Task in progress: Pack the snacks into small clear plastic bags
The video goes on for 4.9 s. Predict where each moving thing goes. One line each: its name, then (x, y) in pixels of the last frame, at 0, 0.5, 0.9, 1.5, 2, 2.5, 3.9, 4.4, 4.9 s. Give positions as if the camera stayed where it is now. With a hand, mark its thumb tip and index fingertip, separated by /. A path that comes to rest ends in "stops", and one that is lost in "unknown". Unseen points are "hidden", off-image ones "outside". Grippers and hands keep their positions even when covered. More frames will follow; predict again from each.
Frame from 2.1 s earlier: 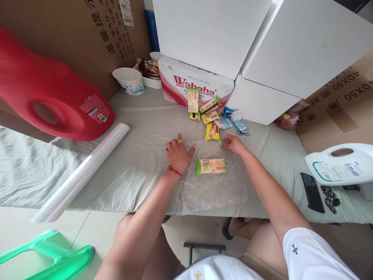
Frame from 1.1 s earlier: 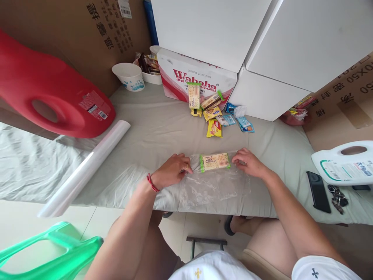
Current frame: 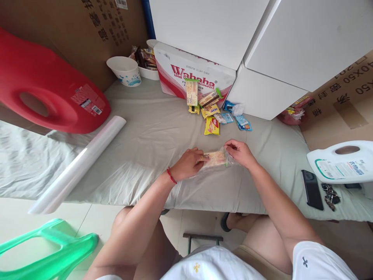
clear plastic wrap sheet: (217, 160) (211, 160) (208, 160) (222, 158) (208, 159) (211, 158) (214, 152) (213, 155) (215, 157)
left hand: (204, 160)/(211, 162) (190, 155)/(189, 154) (179, 149)/(177, 142) (215, 164)/(221, 159) (215, 164)/(222, 159) (193, 152)/(197, 147) (210, 158)/(213, 159) (212, 159)/(212, 151) (214, 165)/(212, 153)
right hand: (223, 147)/(224, 149) (223, 144)/(225, 149) (234, 140)/(231, 142) (229, 150)/(231, 151) (221, 149)/(222, 151) (211, 163)/(213, 152) (217, 166)/(211, 157) (220, 166)/(219, 152) (220, 156)/(216, 153)

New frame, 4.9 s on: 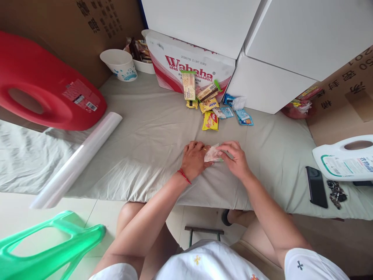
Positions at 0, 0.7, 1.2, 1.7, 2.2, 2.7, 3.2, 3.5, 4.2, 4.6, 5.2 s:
green-edged cracker packet: (213, 154) (209, 157) (208, 159) (210, 157) (211, 156) (211, 158) (246, 174) (315, 119) hidden hidden hidden
clear plastic wrap sheet: (213, 154) (209, 157) (208, 159) (209, 157) (210, 157) (210, 158) (246, 175) (315, 119) hidden hidden hidden
white paper bowl with blue print: (119, 64) (119, 64) (119, 64) (119, 64) (119, 64) (119, 64) (119, 64) (119, 64) (119, 64) (119, 64) (127, 66)
left hand: (212, 161)/(210, 149) (206, 163)/(209, 149) (209, 161)/(207, 150) (207, 163)/(208, 150) (210, 164)/(208, 151) (206, 164)/(209, 152) (207, 167)/(208, 146) (205, 166)/(206, 151) (190, 152)/(197, 149) (157, 121)/(162, 118) (133, 74)/(134, 75)
right hand: (218, 153)/(213, 150) (214, 150)/(208, 149) (209, 158)/(203, 148) (208, 166)/(204, 147) (211, 175)/(208, 155) (214, 165)/(210, 148) (245, 180)/(243, 173) (320, 116)/(316, 124) (206, 164)/(204, 151) (205, 162)/(201, 151) (208, 160)/(203, 154)

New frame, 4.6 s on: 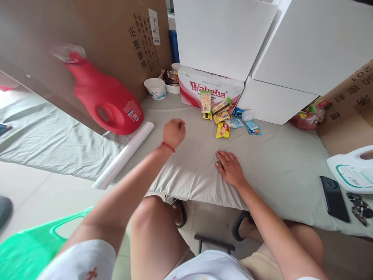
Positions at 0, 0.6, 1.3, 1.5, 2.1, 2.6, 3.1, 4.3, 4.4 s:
white paper bowl with blue print: (155, 88) (162, 89) (212, 150) (212, 150) (210, 151) (215, 155) (227, 165) (232, 167) (235, 171)
left hand: (181, 128)/(184, 126) (165, 95)/(165, 96) (206, 164)/(214, 162) (207, 166)/(216, 162) (202, 163)/(208, 162) (206, 166)/(213, 164) (219, 175)/(228, 178) (226, 170)/(232, 172) (229, 172)/(236, 175)
right hand: (218, 164)/(215, 155) (221, 163)/(216, 158) (216, 157)/(211, 151) (210, 158)/(207, 152) (246, 125)/(246, 129) (252, 123)/(255, 113) (222, 171)/(218, 171) (258, 153)/(253, 146) (257, 171)/(251, 161)

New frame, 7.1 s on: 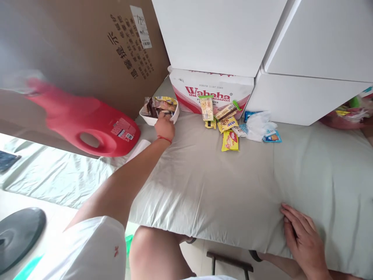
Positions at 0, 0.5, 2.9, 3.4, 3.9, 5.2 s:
white plastic tray: (159, 114) (235, 131) outside outside stops
bunch of assorted snack packets: (160, 106) (224, 113) (205, 127) stops
small clear plastic bag: hidden hidden hidden hidden (261, 124) (258, 191)
left hand: (173, 122)/(174, 121) (209, 143)/(201, 145) (254, 213)/(252, 221) (242, 208)/(247, 213) (230, 198)/(231, 195) (261, 197)/(254, 202)
right hand: (286, 221)/(278, 209) (286, 220)/(277, 210) (356, 110)/(358, 103) (305, 159)/(300, 157) (259, 129)/(256, 128) (269, 188)/(264, 185)

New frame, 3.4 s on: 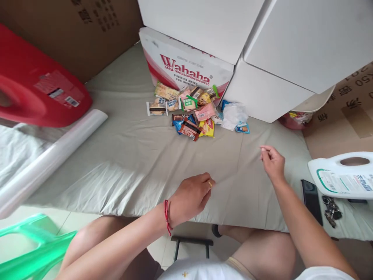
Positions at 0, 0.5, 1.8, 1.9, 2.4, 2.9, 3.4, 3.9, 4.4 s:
small clear plastic bag: hidden (234, 114) (223, 172) (219, 170) (225, 172) (226, 166) (223, 163) (230, 174) (227, 171)
left hand: (208, 187)/(211, 192) (198, 180)/(199, 179) (225, 176)/(218, 182) (224, 171)/(217, 178) (221, 166)/(211, 167) (209, 159)/(202, 158) (214, 159)/(208, 163) (222, 168)/(219, 170) (216, 168)/(211, 155)
right hand: (264, 148)/(260, 147) (232, 118)/(230, 118) (233, 169)/(229, 167) (228, 179)/(229, 167) (236, 169)/(235, 172) (238, 172)/(237, 172) (230, 175)/(227, 178) (248, 162)/(234, 164) (236, 170)/(233, 175)

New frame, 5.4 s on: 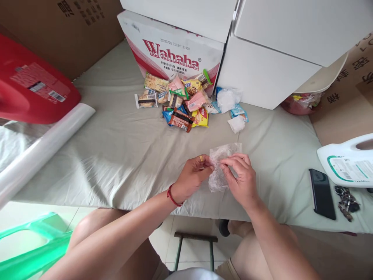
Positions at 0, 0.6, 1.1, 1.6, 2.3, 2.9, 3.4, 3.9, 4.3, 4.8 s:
small clear plastic bag: (224, 163) (220, 164) (210, 156) (217, 163) (242, 159) (218, 155) (228, 156) (236, 162) (221, 163) (215, 161)
left hand: (220, 167)/(213, 169) (208, 149)/(202, 156) (194, 141)/(192, 151) (198, 148)/(198, 155) (219, 167)/(214, 160) (198, 144)/(195, 153) unknown
right hand: (223, 166)/(217, 165) (239, 154)/(238, 155) (241, 156)/(241, 157) (230, 163)/(229, 172) (212, 176)/(207, 175) (213, 174)/(219, 161) (236, 162)/(232, 166) (217, 174)/(211, 171) (222, 169)/(221, 172) (243, 158)/(245, 162)

